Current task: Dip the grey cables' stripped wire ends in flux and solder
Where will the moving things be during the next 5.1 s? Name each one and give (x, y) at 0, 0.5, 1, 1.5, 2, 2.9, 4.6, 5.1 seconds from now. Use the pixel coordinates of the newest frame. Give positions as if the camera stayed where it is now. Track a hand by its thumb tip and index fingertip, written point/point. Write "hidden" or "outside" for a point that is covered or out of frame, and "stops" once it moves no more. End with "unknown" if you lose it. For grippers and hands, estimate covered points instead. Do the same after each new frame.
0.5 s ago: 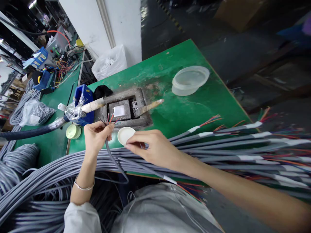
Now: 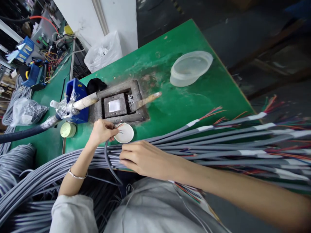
grey cable with stripped wire ends: (106, 153) (106, 153) (106, 136) (107, 133) (106, 133) (102, 204) hidden hidden
grey cable with white label and stripped wires: hidden hidden hidden hidden hidden hidden (135, 175) (128, 215)
left hand: (118, 131)/(113, 137) (116, 130)/(112, 135) (111, 105)/(110, 108) (114, 105)/(112, 107) (116, 104)/(110, 113) (107, 203)/(105, 205) (114, 173)/(115, 162) outside/(142, 219)
right hand: (121, 161)/(124, 164) (120, 160)/(123, 162) (120, 161)/(124, 164) (121, 163)/(123, 162) (119, 163)/(121, 164) (124, 142)/(125, 146) (133, 175)/(143, 164) unknown

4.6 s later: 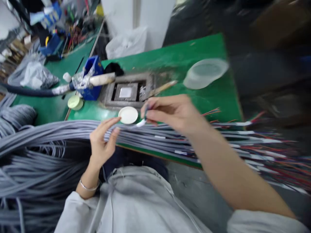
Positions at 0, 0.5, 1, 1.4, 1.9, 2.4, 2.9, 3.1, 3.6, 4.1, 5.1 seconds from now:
grey cable with white label and stripped wires: (140, 124) (107, 184) (106, 185) (104, 188) (96, 192) (98, 187) (102, 141) (106, 130) (101, 129) (102, 128) (106, 114)
left hand: (116, 131)/(120, 123) (108, 200)/(118, 189) (112, 200)/(116, 196) (114, 201)/(116, 201) (116, 197)/(114, 200) (114, 184)/(112, 187) (111, 134)/(110, 137) (118, 124)/(115, 126) (122, 108)/(120, 111) (122, 111)/(124, 113) (124, 84)/(125, 85)

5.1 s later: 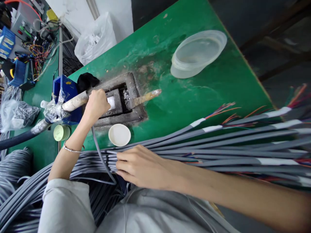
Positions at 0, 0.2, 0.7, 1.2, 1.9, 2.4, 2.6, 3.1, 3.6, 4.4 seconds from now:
grey cable with white label and stripped wires: (96, 144) (97, 143) (85, 156) (90, 167) (100, 170) (99, 157) (98, 152) (99, 151) (94, 157) hidden
left hand: (102, 104)/(104, 102) (104, 105)/(106, 101) (93, 109)/(97, 111) (104, 129)/(107, 131) (110, 133)/(116, 136) unknown

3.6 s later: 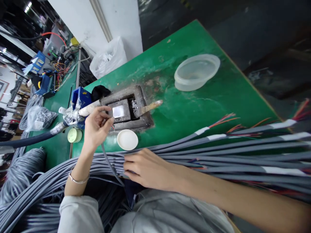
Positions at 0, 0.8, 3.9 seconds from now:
left hand: (114, 118)/(111, 110) (123, 210)/(126, 205) unknown
right hand: (124, 170)/(129, 173) (128, 170)/(131, 172) outside

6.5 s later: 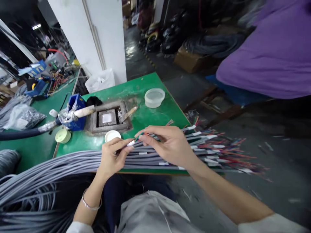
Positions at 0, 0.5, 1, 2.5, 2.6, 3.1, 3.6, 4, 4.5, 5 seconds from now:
grey cable with white label and multicoloured wires: (129, 144) (119, 135) (119, 131) (118, 132) (119, 132) (119, 132) (120, 134) (119, 134) (109, 134) (101, 134)
left hand: (132, 145)/(135, 140) (124, 132)/(128, 132) (121, 127)/(123, 139) (120, 128)/(122, 139) (120, 129)/(123, 138) (121, 128)/(125, 137) (122, 129)/(123, 141) (122, 129)/(123, 136) (116, 127)/(115, 131) (113, 133)/(110, 136)
right hand: (137, 135)/(137, 142) (128, 113)/(134, 128) (124, 122)/(123, 124) (126, 119)/(125, 121) (126, 120)/(126, 122) (127, 121)/(125, 124) (125, 121)/(123, 122) (125, 119)/(124, 124) (122, 124)/(125, 127) (125, 123)/(125, 127)

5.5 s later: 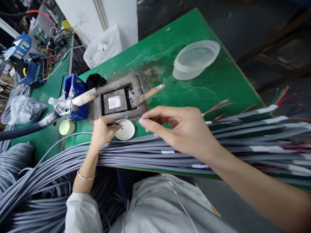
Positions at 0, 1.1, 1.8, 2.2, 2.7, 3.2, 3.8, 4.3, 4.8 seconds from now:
grey cable with white label and multicoloured wires: (108, 127) (108, 103) (110, 104) (111, 104) (109, 105) (116, 113) (122, 121) (118, 122) (106, 122)
left hand: (120, 124)/(118, 127) (115, 100)/(114, 102) (117, 101)/(116, 101) (117, 101)/(116, 101) (121, 97)/(110, 110) (134, 108)/(120, 120) (145, 126)/(131, 128) (139, 125)/(130, 129) (119, 126)/(118, 128)
right hand: (138, 121)/(138, 125) (146, 118)/(147, 122) (147, 118)/(146, 122) (148, 117)/(146, 122) (145, 115)/(144, 120) (140, 116)/(136, 116) (138, 116)/(137, 122) (146, 107)/(145, 111) (146, 111)/(146, 114)

